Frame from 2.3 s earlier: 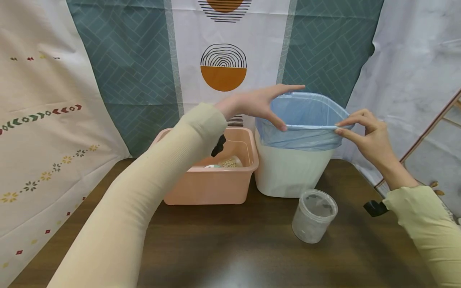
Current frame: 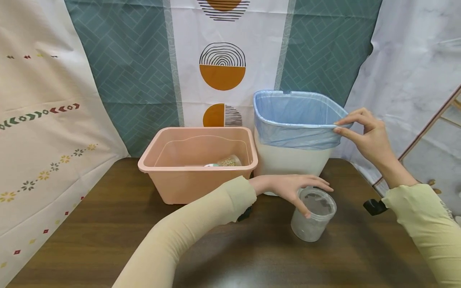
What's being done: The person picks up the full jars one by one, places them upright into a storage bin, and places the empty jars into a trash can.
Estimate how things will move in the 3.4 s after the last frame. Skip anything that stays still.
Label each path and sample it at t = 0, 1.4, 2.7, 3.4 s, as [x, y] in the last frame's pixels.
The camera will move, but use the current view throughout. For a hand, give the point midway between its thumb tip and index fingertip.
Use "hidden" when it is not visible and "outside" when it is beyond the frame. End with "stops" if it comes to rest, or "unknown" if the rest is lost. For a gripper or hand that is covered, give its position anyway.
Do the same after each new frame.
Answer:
empty clear plastic jar: [313, 215] [302, 207] [285, 177] [281, 168]
left hand: [321, 204] [313, 200] [295, 166] [291, 156]

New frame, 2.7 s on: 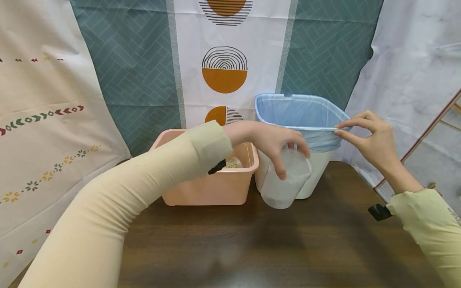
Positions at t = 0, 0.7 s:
empty clear plastic jar: [286, 178] [282, 170]
left hand: [295, 167] [292, 158]

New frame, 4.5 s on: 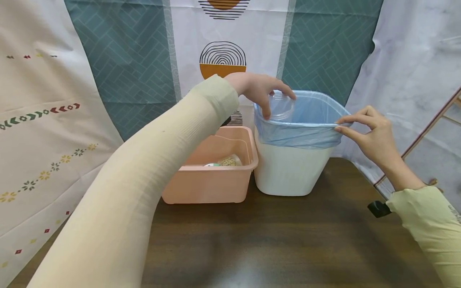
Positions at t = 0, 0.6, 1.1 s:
left hand: [280, 108] [281, 107] [271, 100]

